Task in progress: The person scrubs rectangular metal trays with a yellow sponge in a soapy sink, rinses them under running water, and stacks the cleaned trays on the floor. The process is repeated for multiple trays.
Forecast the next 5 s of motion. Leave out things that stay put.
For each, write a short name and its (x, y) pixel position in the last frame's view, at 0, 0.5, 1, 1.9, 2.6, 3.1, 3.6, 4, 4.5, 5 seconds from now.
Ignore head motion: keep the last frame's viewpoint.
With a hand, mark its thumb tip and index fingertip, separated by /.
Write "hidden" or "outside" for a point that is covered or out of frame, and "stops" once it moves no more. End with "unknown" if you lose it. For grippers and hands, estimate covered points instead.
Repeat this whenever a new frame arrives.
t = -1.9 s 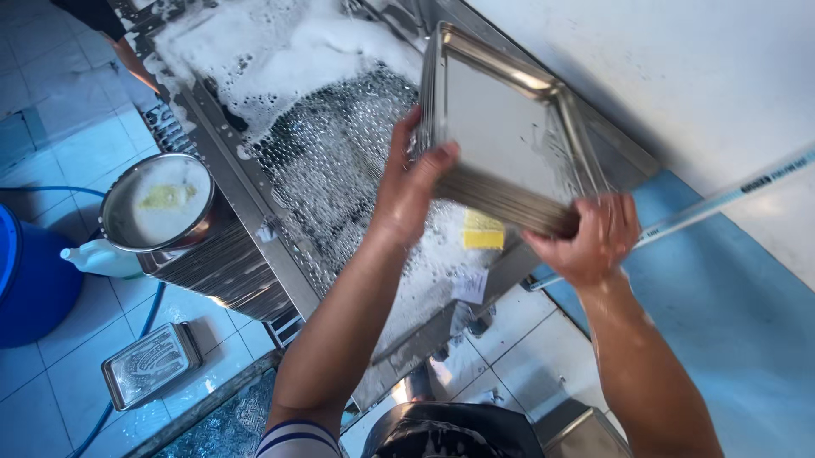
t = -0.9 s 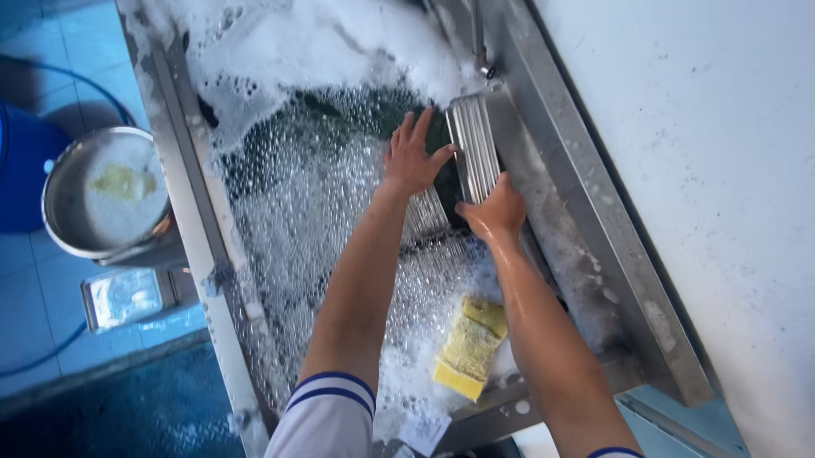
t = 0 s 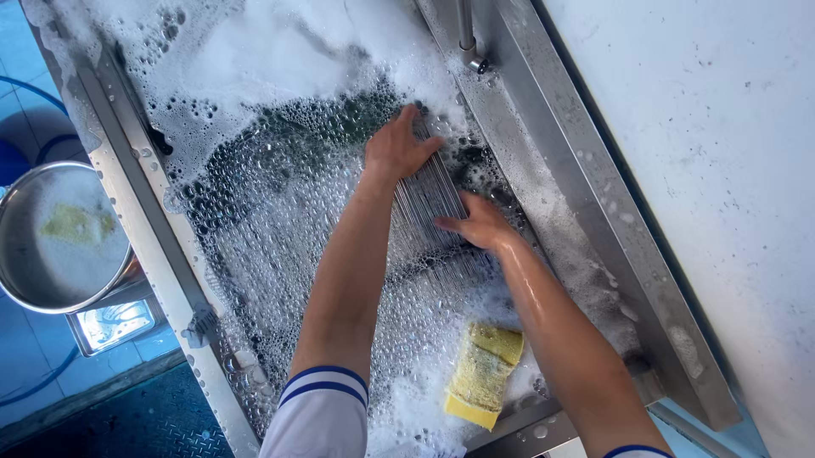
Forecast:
stack of steel trays: (430, 184) (419, 193) (422, 194) (426, 190) (429, 191) (327, 48) stops
left hand: (441, 141)/(410, 104) (429, 140)/(396, 123) (426, 168)/(415, 112) (443, 177)/(406, 126) (444, 166)/(412, 132) (506, 276)/(501, 232) outside outside/(569, 454) outside outside
right hand: (436, 227)/(446, 204) (436, 209)/(447, 188) (467, 190)/(470, 200) (446, 205)/(456, 190) (443, 238)/(459, 211) (565, 334)/(580, 309) outside outside outside outside

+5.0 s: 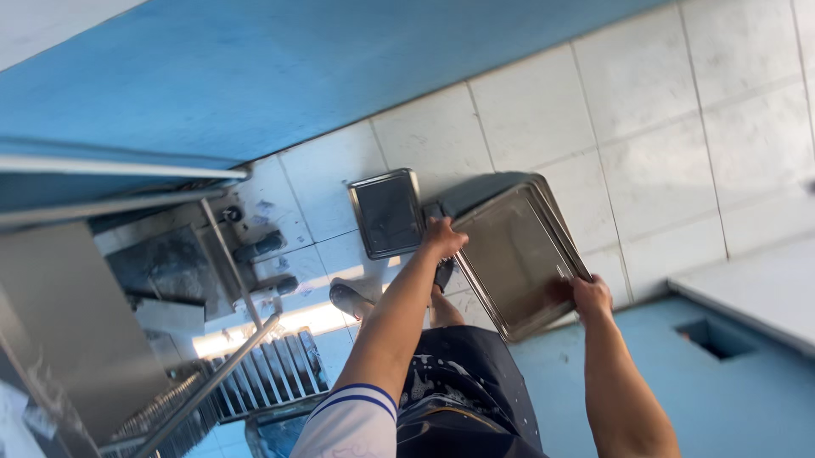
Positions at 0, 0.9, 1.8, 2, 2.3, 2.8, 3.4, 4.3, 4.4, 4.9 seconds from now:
stack of steel trays: (520, 258) outside outside outside outside outside outside stops
stack of steel trays: hidden hidden hidden hidden hidden hidden hidden (483, 282) (483, 282) (468, 224)
left hand: (465, 236)/(449, 219) (127, 399)/(72, 362) outside outside outside outside outside (368, 236)/(348, 214) (394, 242)/(373, 221) (452, 276)/(452, 275)
right hand: (571, 278)/(580, 278) (187, 254)/(145, 216) outside outside outside outside outside (433, 257)/(458, 236) (455, 250)/(481, 238) (515, 255)/(520, 248)

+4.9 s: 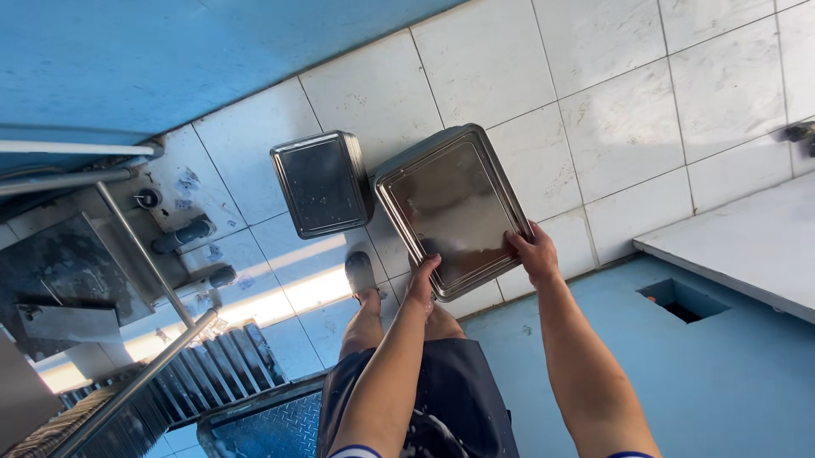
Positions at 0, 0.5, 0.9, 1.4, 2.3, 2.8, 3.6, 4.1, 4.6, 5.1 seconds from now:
stack of steel trays: (455, 211) (471, 226) (490, 260) outside outside outside outside outside outside outside
left hand: (438, 259)/(438, 256) (431, 284)/(421, 253) (432, 303)/(417, 252) (314, 414)/(291, 342) outside outside outside outside outside outside
right hand: (511, 235)/(516, 225) (512, 277)/(513, 267) (529, 294)/(526, 280) (471, 349)/(464, 318) outside outside outside outside outside outside

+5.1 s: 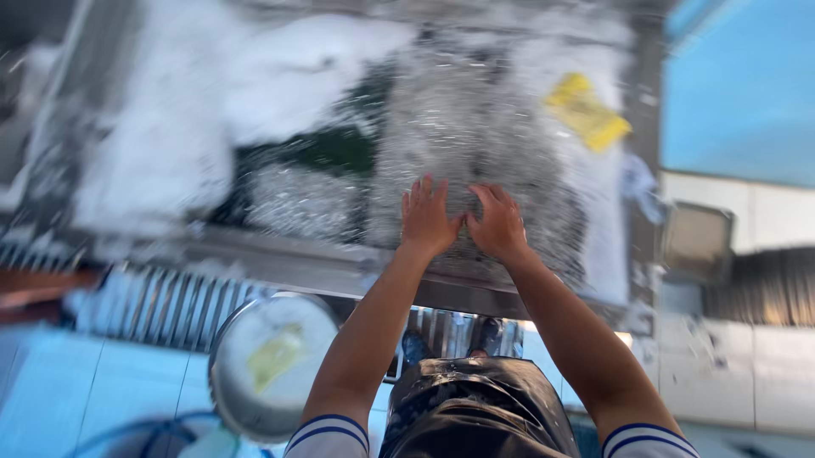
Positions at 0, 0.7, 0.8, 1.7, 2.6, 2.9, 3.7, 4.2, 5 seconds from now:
stack of steel trays: hidden outside outside (762, 213) (790, 247) outside outside (373, 307) (72, 171)
left hand: (463, 216)/(443, 177) (739, 293)/(729, 254) (720, 281)/(699, 245) (680, 263)/(653, 251) (716, 302)/(688, 284) (736, 302)/(701, 277) (661, 405)/(590, 376) (360, 342)/(310, 317) (131, 201)/(129, 237)
right hand: (470, 214)/(472, 188) (753, 293)/(775, 285) (732, 283)/(750, 277) (736, 273)/(770, 269) (790, 309)/(787, 300) (807, 306)/(795, 294) (736, 287)/(705, 271) (457, 236)/(436, 240) (213, 175)/(206, 140)

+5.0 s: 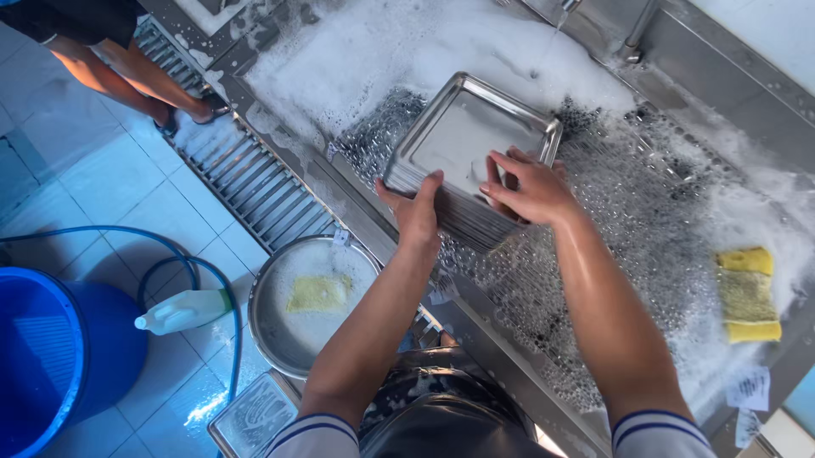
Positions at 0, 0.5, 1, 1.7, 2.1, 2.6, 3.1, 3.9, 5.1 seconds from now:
stack of steel trays: (474, 159) (481, 123) (477, 142) (459, 153) (464, 154) (464, 154) hidden hidden hidden
left hand: (435, 178)/(377, 184) (465, 151)/(454, 152) (451, 151)/(439, 124) (433, 164)/(413, 137) (448, 172)/(430, 136) (541, 282)/(542, 238) (724, 457)/(748, 432) outside/(671, 423) outside
right hand: (489, 188)/(501, 148) (488, 135)/(483, 138) (475, 157)/(480, 159) (495, 182)/(494, 152) (498, 196)/(513, 167) (527, 310)/(546, 287) outside outside outside

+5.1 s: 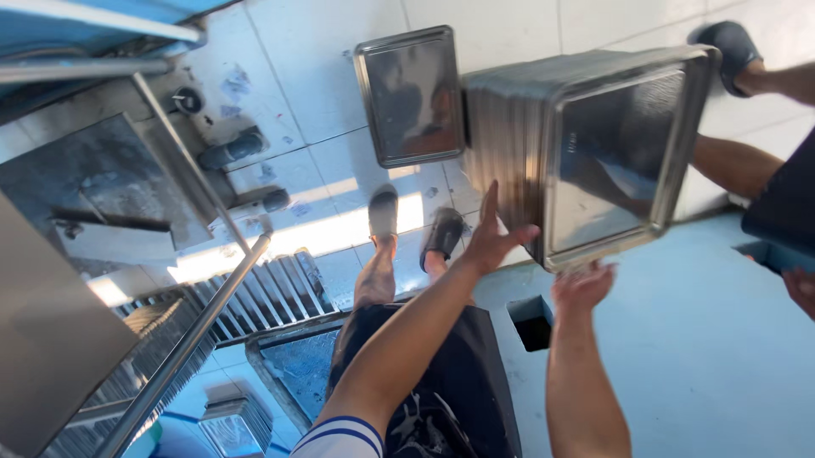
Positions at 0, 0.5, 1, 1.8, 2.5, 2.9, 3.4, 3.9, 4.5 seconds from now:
stack of steel trays: (618, 159) (515, 144) (472, 176) (333, 309) outside outside outside outside outside
left hand: (533, 234)/(490, 183) (477, 219)/(445, 182) (418, 240)/(396, 199) (309, 388)/(275, 327) outside outside outside outside outside
right hand: (619, 263)/(594, 234) (577, 198)/(573, 183) (509, 232)/(509, 226) (459, 304)/(453, 292) outside outside outside outside outside

